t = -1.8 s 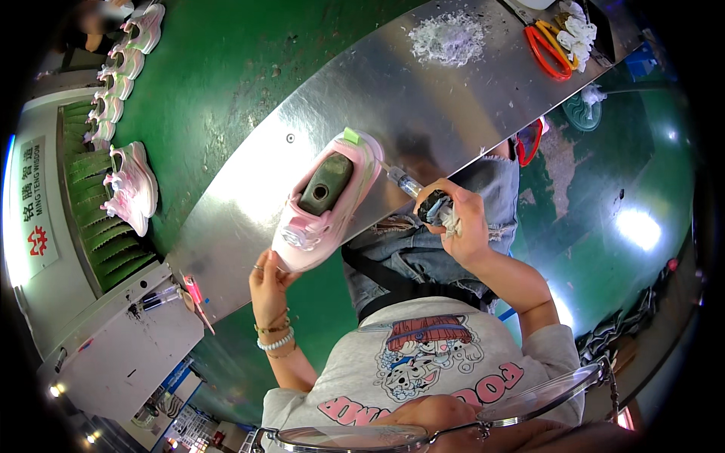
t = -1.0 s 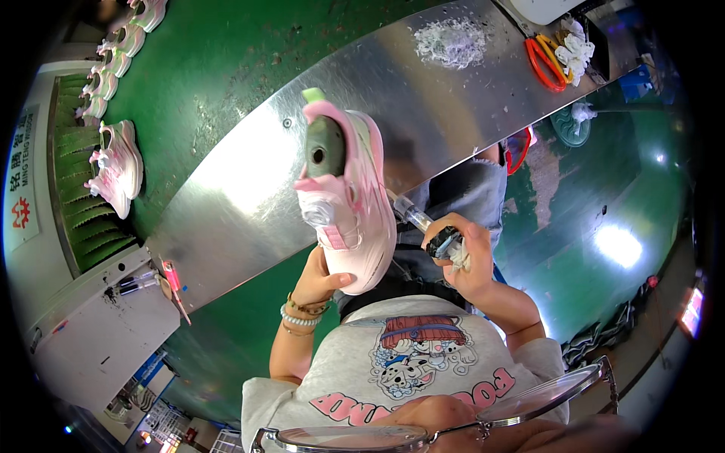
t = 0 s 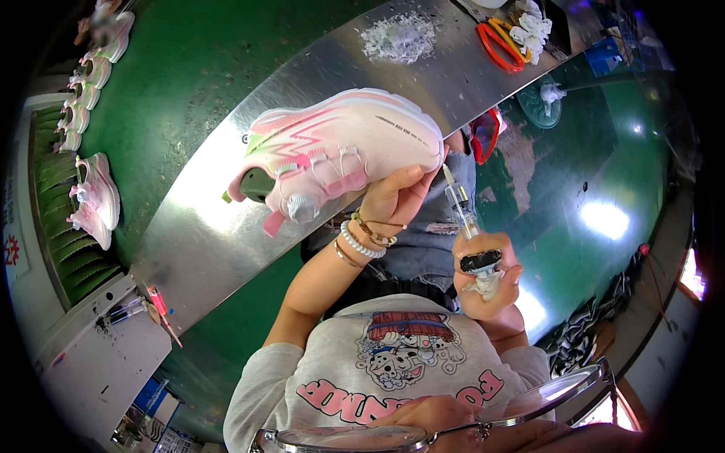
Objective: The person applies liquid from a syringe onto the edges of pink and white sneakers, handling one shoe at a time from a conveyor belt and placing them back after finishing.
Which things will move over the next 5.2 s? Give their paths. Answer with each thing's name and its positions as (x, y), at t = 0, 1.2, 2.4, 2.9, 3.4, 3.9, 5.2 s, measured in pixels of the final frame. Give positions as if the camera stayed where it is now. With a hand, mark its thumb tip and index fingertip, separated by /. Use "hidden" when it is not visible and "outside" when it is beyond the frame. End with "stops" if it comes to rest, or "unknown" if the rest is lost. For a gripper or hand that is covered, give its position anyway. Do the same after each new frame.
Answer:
clear syringe with black-taped grip: (469, 229) (489, 160) (422, 86) (418, 95) (473, 197) (429, 240) (387, 217)
pink and white sneaker: (338, 153) (106, 177) stops
pink and white sneaker: hidden outside outside (301, 215) hidden (261, 294) (242, 155)
left hand: (414, 171)/(412, 124) (127, 193)/(128, 194) (256, 10)/(274, 7) (192, 158)/(192, 153) (291, 176)/(268, 108) (322, 202)/(300, 125) (167, 129)/(180, 111)
right hand: (497, 262)/(463, 247) (506, 198)/(478, 171) (405, 94)/(414, 76) (404, 101)/(412, 94) (559, 256)/(462, 212) (571, 304)/(439, 276) (430, 220)/(392, 235)

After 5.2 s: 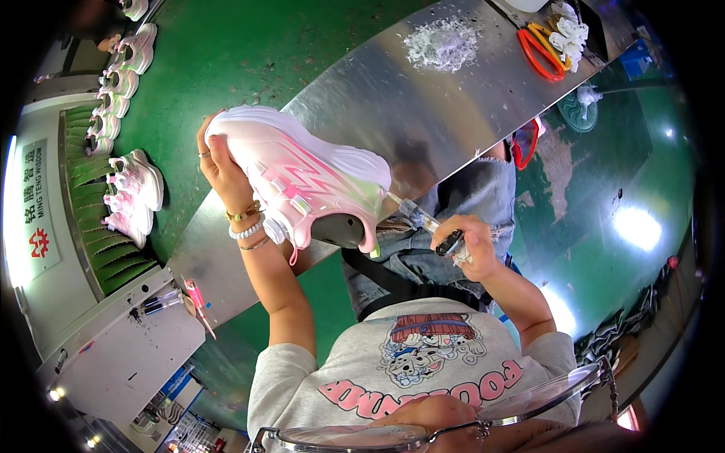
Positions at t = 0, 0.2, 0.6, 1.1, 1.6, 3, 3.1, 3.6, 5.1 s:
clear syringe with black-taped grip: (432, 228) (423, 208) (412, 205) (416, 234) (444, 247) (489, 248) (488, 248) (534, 238) (501, 124)
pink and white sneaker: (300, 176) (306, 173) (323, 209) (342, 223) (354, 215) (382, 153) (387, 154) (352, 204) (366, 182)
left hand: (211, 134)/(223, 116) (219, 146)/(233, 144) (261, 249)/(272, 243) (326, 281)/(328, 262) (394, 282)/(403, 230) (442, 162)/(447, 146) (438, 162)/(445, 146) (386, 248)/(421, 196) (415, 244)/(436, 184)
right hand: (474, 233)/(435, 245) (454, 210)/(422, 225) (442, 199)/(409, 218) (448, 228)/(416, 247) (480, 247)/(444, 262) (514, 296)/(482, 268) (510, 299)/(480, 271) (515, 316)/(522, 253) (499, 170)/(500, 124)

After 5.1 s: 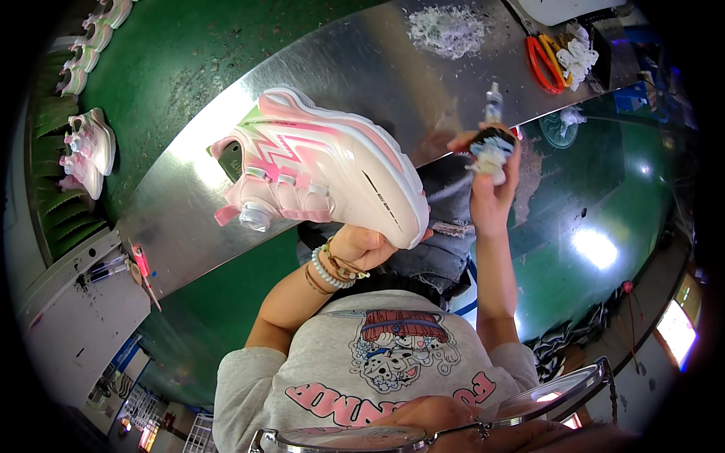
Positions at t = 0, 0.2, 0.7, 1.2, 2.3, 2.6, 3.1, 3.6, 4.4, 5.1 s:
clear syringe with black-taped grip: (492, 128) (485, 103) (506, 244) (492, 265) (524, 214) (507, 151) (455, 92) (458, 93) (448, 85) (437, 84)
pink and white sneaker: (326, 168) (331, 166) (341, 163) (345, 161) (79, 142) (95, 142) (100, 145) stops
pink and white sneaker: hidden hidden hidden hidden outside outside outside outside (264, 138) (272, 130)
left hand: (372, 243)/(404, 178) (377, 240)/(406, 178) (398, 226)/(413, 172) (400, 220)/(421, 169) (90, 159)/(100, 166) (121, 134)/(124, 143) outside outside (191, 145)/(203, 141) (190, 145)/(205, 140)
right hand: (480, 177)/(489, 127) (463, 139)/(475, 107) (567, 319)/(503, 267) (557, 342)/(482, 289) (557, 281)/(517, 220) (537, 196)/(498, 163) (440, 99)/(448, 84) (449, 97)/(452, 86) (439, 83)/(444, 72) (429, 86)/(436, 70)

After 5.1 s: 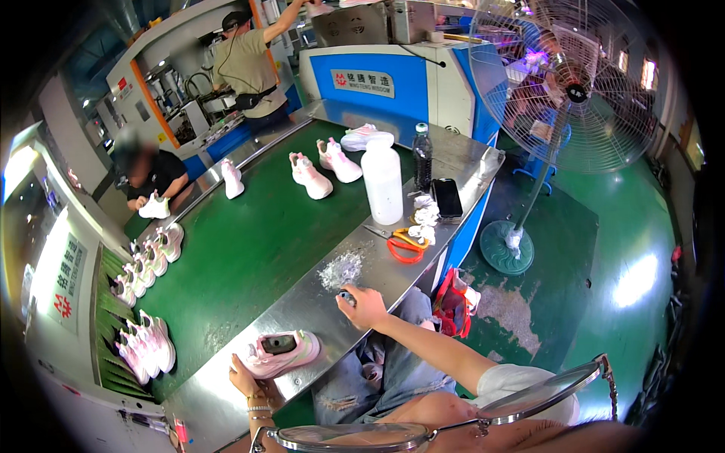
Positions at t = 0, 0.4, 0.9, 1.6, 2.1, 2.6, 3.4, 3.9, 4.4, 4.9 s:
clear syringe with black-taped grip: (346, 297) (362, 296) (322, 337) (343, 328) (346, 351) (360, 363) (347, 357) (348, 367) (354, 371) (393, 369)
pink and white sneaker: (282, 353) (283, 360) (283, 346) (291, 329) (286, 330) (283, 340) (297, 374) (313, 380) (313, 371) (326, 355)
left hand: (232, 354)/(240, 356) (230, 353)/(234, 351) (287, 343)/(274, 313) (295, 331)/(287, 300) (259, 308)/(261, 292) (236, 300)/(247, 294) (247, 393)/(254, 393) (301, 417)/(305, 411) (331, 412)/(339, 389) (361, 379)/(370, 354)
right hand: (339, 299)/(344, 290) (350, 302)/(355, 297) (351, 319)/(341, 351) (372, 312)/(353, 345) (366, 339)/(352, 362) (381, 353)/(368, 375) (360, 345)/(350, 365) (361, 369)/(352, 354) (369, 370)/(362, 371) (418, 352)/(395, 385)

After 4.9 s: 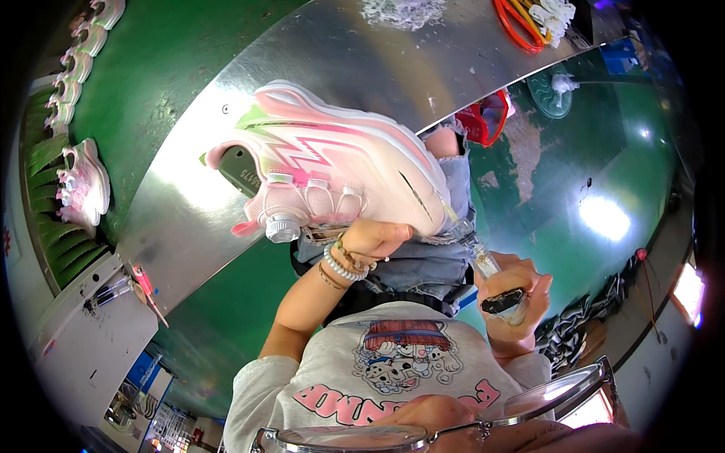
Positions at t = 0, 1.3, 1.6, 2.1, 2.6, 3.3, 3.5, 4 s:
clear syringe with black-taped grip: (486, 268) (497, 241) (524, 213) (454, 57) (441, 60) (426, 35) (424, 48) (463, 301)
pink and white sneaker: (338, 166) (321, 80) (112, 109) (94, 165) stops
pink and white sneaker: outside outside outside outside hidden (255, 186) (253, 214) outside
left hand: (402, 233)/(412, 170) (382, 96)/(391, 92) (121, 112)/(133, 101) (124, 133)/(132, 123) outside (173, 149)/(176, 140) (161, 201)/(150, 189) (246, 219)/(208, 129)
right hand: (551, 276)/(477, 296) (523, 310)/(478, 264) (536, 266)/(503, 225) (438, 82)/(444, 67) (415, 87)/(427, 54) (400, 53)/(418, 25) (400, 59)/(405, 48) (595, 391)/(475, 338)

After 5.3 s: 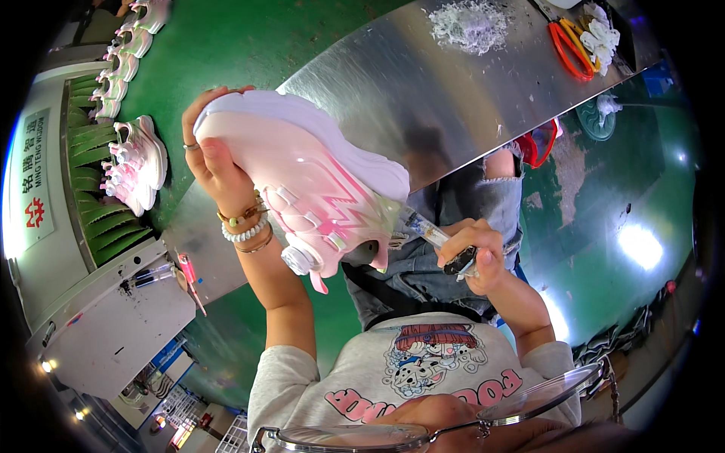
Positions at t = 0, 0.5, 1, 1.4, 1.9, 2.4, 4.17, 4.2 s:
clear syringe with black-taped grip: (439, 240) (443, 228) (423, 217) (422, 234) (437, 258) (497, 290) (534, 254) (543, 247)
pink and white sneaker: (308, 181) (307, 179) (325, 206) (344, 219) (350, 219) (367, 205) (350, 157) (349, 159)
left hand: (203, 139)/(219, 91) (198, 140)/(222, 124) (254, 250)/(266, 241) (316, 274)/(326, 262) (368, 294)/(379, 237) (425, 265)/(437, 205) (443, 170)/(451, 154) (443, 171)/(450, 155)
right hand: (481, 252)/(441, 258) (481, 234)/(442, 245) (460, 215)/(419, 232) (459, 228)/(421, 249) (480, 259)/(439, 275) (539, 299)/(486, 311) (501, 317)/(517, 263) (492, 311)/(519, 257)

